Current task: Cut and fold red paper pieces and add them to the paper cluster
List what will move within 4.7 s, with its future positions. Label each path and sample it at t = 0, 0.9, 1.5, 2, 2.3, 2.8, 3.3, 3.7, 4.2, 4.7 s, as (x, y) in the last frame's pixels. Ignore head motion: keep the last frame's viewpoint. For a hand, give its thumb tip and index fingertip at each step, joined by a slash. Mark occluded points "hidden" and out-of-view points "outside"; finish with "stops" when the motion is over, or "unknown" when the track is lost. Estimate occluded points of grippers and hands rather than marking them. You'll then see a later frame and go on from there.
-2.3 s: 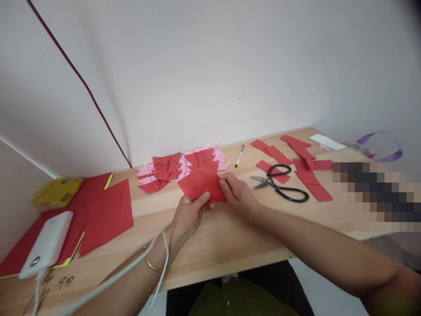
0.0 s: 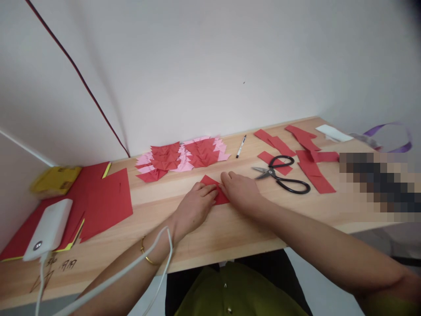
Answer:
folded red paper piece: (214, 190) (216, 190) (216, 190) (214, 189) (214, 191) (211, 192) (212, 192) (212, 192) (214, 193) (205, 181)
left hand: (215, 199)/(222, 193) (213, 202)/(223, 196) (216, 203)/(224, 195) (217, 209)/(230, 200) (209, 212)/(220, 205) (202, 213)/(212, 207) (192, 214)/(207, 207) (193, 215)/(200, 211) (202, 200)/(195, 192) (202, 190)/(195, 171)
right hand: (222, 183)/(225, 183) (226, 185)/(225, 184) (229, 191)/(220, 187) (228, 193)/(220, 186) (228, 193)/(220, 186) (223, 194)/(219, 179) (235, 195)/(239, 182) (240, 195)/(240, 184) (232, 193)/(234, 185) (216, 181)/(216, 183)

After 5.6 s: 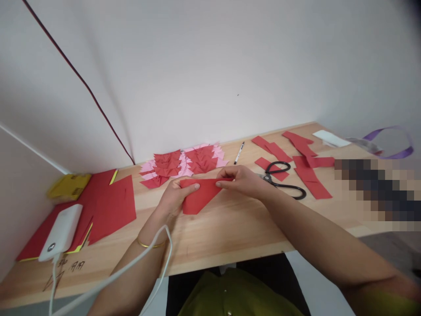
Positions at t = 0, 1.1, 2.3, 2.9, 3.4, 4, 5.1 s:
folded red paper piece: (199, 193) (196, 191) (198, 194) (202, 198) (206, 184) (206, 177) (208, 205)
left hand: (200, 185)/(197, 182) (193, 184)/(191, 181) (200, 187)/(198, 186) (205, 188)/(205, 190) (201, 191)/(199, 182) (195, 180)/(194, 177) (192, 210)/(202, 212)
right hand: (219, 184)/(219, 185) (221, 179)/(223, 182) (218, 182)/(217, 180) (214, 190)/(213, 191) (217, 179)/(219, 182) (216, 181)/(222, 184) (220, 199)/(218, 205)

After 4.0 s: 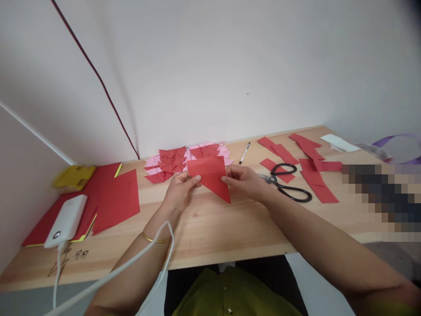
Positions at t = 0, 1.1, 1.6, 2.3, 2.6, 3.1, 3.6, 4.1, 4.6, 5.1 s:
folded red paper piece: (211, 175) (212, 203) (214, 209) (214, 211) (214, 211) (214, 209) (212, 211) (212, 202) stops
left hand: (201, 177)/(200, 174) (196, 207)/(205, 209) (196, 220)/(210, 214) (213, 194)/(216, 190) (214, 198)/(212, 194) (197, 218)/(199, 218) (199, 232)/(204, 220) (198, 215)/(201, 215) (197, 213)/(193, 220) (196, 211)/(190, 218)
right hand: (222, 179)/(227, 182) (224, 197)/(222, 203) (229, 203)/(214, 202) (216, 199)/(217, 186) (215, 202)/(218, 186) (219, 193)/(217, 186) (228, 226)/(221, 213) (222, 219)/(223, 213) (221, 208)/(224, 208) (221, 205)/(223, 205)

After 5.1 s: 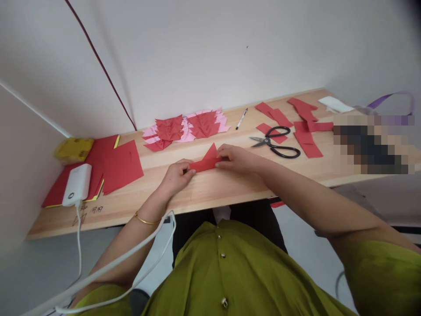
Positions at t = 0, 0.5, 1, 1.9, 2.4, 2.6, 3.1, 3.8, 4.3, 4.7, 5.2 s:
left hand: (195, 170)/(189, 177) (196, 170)/(188, 176) (196, 169)/(190, 174) (197, 170)/(192, 173) (195, 170)/(201, 158) (196, 172)/(208, 168) (197, 174)/(207, 171) (192, 178)/(203, 173) (196, 179)/(204, 174) (213, 194)/(212, 183) (214, 193)/(213, 182)
right hand: (217, 164)/(219, 164) (217, 162)/(224, 166) (217, 163)/(223, 165) (217, 163)/(223, 164) (217, 163)/(222, 163) (217, 164)/(222, 163) (226, 155)/(215, 150) (231, 173)/(220, 171) (218, 164)/(218, 164) (212, 172)/(215, 164) (227, 157)/(232, 150)

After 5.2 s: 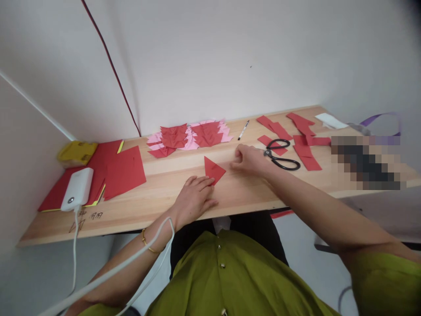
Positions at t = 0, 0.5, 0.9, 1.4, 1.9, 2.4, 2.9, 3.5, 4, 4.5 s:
folded red paper piece: (212, 171) (211, 171) (211, 172) (211, 173) (212, 174) (209, 175) (212, 162) (207, 160) (207, 162) (212, 177)
left hand: (217, 202)/(216, 191) (214, 200)/(215, 191) (212, 201)/(214, 190) (211, 206)/(213, 192) (210, 208)/(211, 193) (207, 196)/(207, 176) (202, 166)/(202, 159) (195, 158)/(195, 158) (192, 155)/(193, 156) (199, 184)/(200, 184)
right hand: (230, 166)/(235, 160) (224, 172)/(229, 166) (223, 170)/(228, 163) (224, 169)/(227, 165) (229, 166)/(230, 161) (218, 167)/(218, 167) (221, 152)/(225, 154) (219, 162)/(218, 145) (220, 163)/(219, 146) (227, 178)/(220, 181)

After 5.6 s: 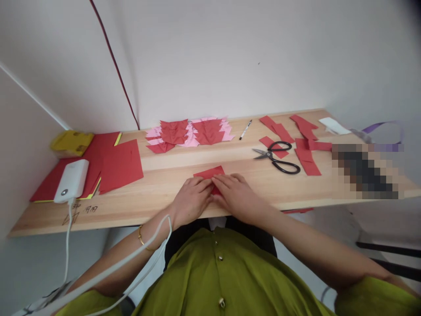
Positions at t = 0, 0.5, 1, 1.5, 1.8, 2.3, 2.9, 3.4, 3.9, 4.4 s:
folded red paper piece: (212, 178) (212, 180) (212, 179) (214, 176) (214, 174) (213, 174) (207, 171) (200, 171) (198, 160) (202, 147)
left hand: (213, 198)/(216, 188) (208, 204)/(210, 188) (205, 201)/(206, 186) (203, 195)/(201, 183) (214, 187)/(214, 176) (219, 206)/(219, 171) (209, 192)/(204, 166) (189, 176)/(183, 172) (189, 169)/(187, 162) (189, 156)/(192, 155)
right hand: (217, 194)/(212, 180) (216, 213)/(220, 181) (214, 207)/(221, 176) (231, 203)/(233, 178) (216, 205)/(216, 183) (230, 209)/(228, 185) (219, 196)/(215, 181) (216, 185)/(218, 184) (203, 163)/(201, 160) (216, 151)/(215, 150)

